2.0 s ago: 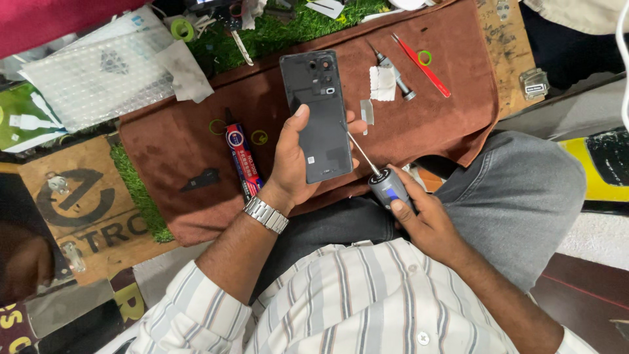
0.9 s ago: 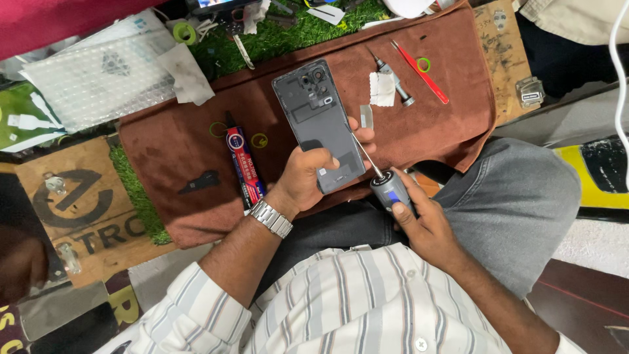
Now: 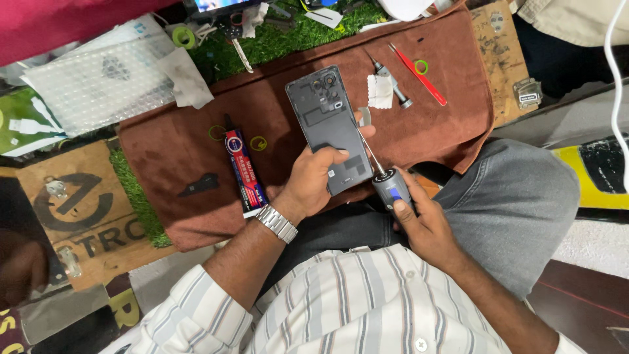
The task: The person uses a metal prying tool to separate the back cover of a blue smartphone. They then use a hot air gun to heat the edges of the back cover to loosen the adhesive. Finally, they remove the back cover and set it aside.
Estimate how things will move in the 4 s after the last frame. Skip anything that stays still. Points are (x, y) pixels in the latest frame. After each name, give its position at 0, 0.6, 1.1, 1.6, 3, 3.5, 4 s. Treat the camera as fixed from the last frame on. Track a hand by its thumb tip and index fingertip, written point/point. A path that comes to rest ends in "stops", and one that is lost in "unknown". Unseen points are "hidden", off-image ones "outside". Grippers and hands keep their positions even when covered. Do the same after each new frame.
dark grey smartphone: (329, 130) (336, 136) (329, 135) (306, 137) (305, 127) stops
grey electric rotary tool with metal tip: (394, 195) (397, 193) (406, 194) (448, 190) (452, 141) (426, 174) (459, 139)
left hand: (343, 156)/(360, 119) (350, 158)/(365, 125) (343, 146)/(357, 122) (319, 159)/(315, 184) (248, 304)/(243, 322) (211, 283)/(211, 300) (324, 343)/(319, 339)
right hand: (396, 202)/(395, 169) (400, 201)/(397, 170) (409, 204)/(407, 172) (477, 173)/(431, 173) (494, 119)/(423, 117) (449, 150)/(402, 162) (501, 103)/(444, 119)

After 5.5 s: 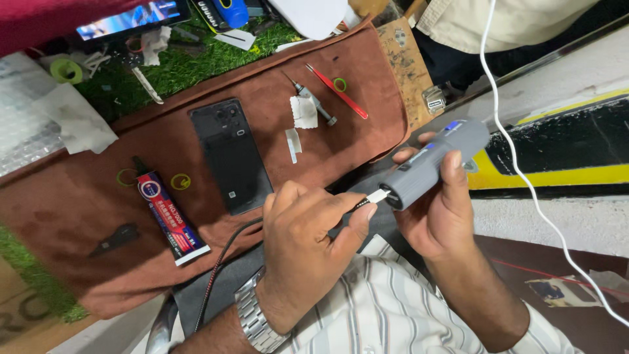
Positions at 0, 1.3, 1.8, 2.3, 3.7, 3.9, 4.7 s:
grey electric rotary tool with metal tip: (432, 165) outside outside outside stops
braided black and red charging cable: (222, 258) outside outside outside stops
bunch of small screwdriver, red tweezers and white wipe: (316, 103) (316, 103) (316, 103) (316, 103) (313, 104) (317, 111) (329, 129)
small black plastic camera cover: (116, 239) (116, 239) (116, 239) (116, 239) hidden hidden (155, 232)
left hand: (371, 211)/(364, 201) outside unknown
right hand: (460, 157)/(427, 140) (335, 246)/(320, 202) (329, 237)/(312, 198) (235, 194)/(245, 128) (315, 122)/(317, 84) (316, 123)/(323, 95) (319, 145)/(328, 119)

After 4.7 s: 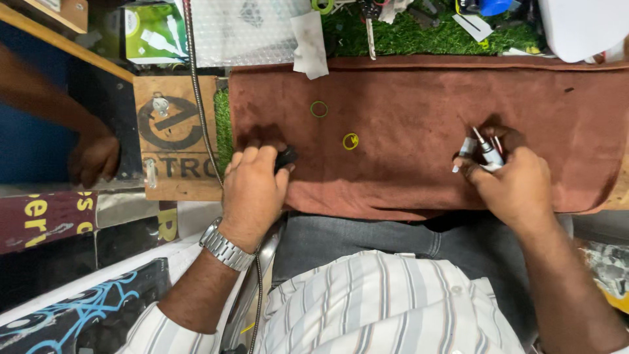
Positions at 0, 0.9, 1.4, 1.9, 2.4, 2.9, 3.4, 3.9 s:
bunch of small screwdriver, red tweezers and white wipe: (488, 152) (454, 1) hidden hidden hidden hidden hidden hidden
brown cloth mat: (423, 140) (423, 140) (407, 139) (435, 144) (442, 67) (419, 20) (412, 24) (501, 27)
hinged wooden work board: (388, 140) (388, 140) (388, 140) (381, 147) (422, 87) (401, 72) (394, 78) (443, 71)
left hand: (290, 167)/(276, 157) (402, 184)/(405, 154) (405, 203)/(430, 178) (413, 196)/(444, 154) (415, 64)/outside (423, 21)/(442, 7) (426, 34)/(447, 4) (462, 51)/(469, 33)
right hand: (462, 162)/(488, 141) outside (376, 19)/outside (530, 183)/(563, 168) (515, 187)/(543, 171) (473, 191)/(501, 167) (480, 175)/(509, 140) (521, 131)/(599, 121)

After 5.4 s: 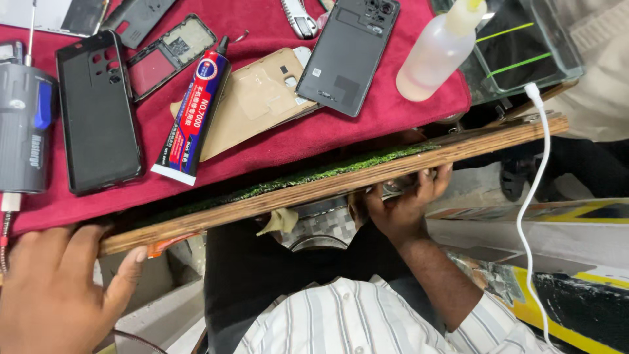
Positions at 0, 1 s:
hinged wooden work board: (290, 195) (265, 194)
left hand: (130, 255)/(100, 230) (159, 238)/(109, 223)
right hand: (378, 184)/(425, 167) (405, 183)/(454, 156)

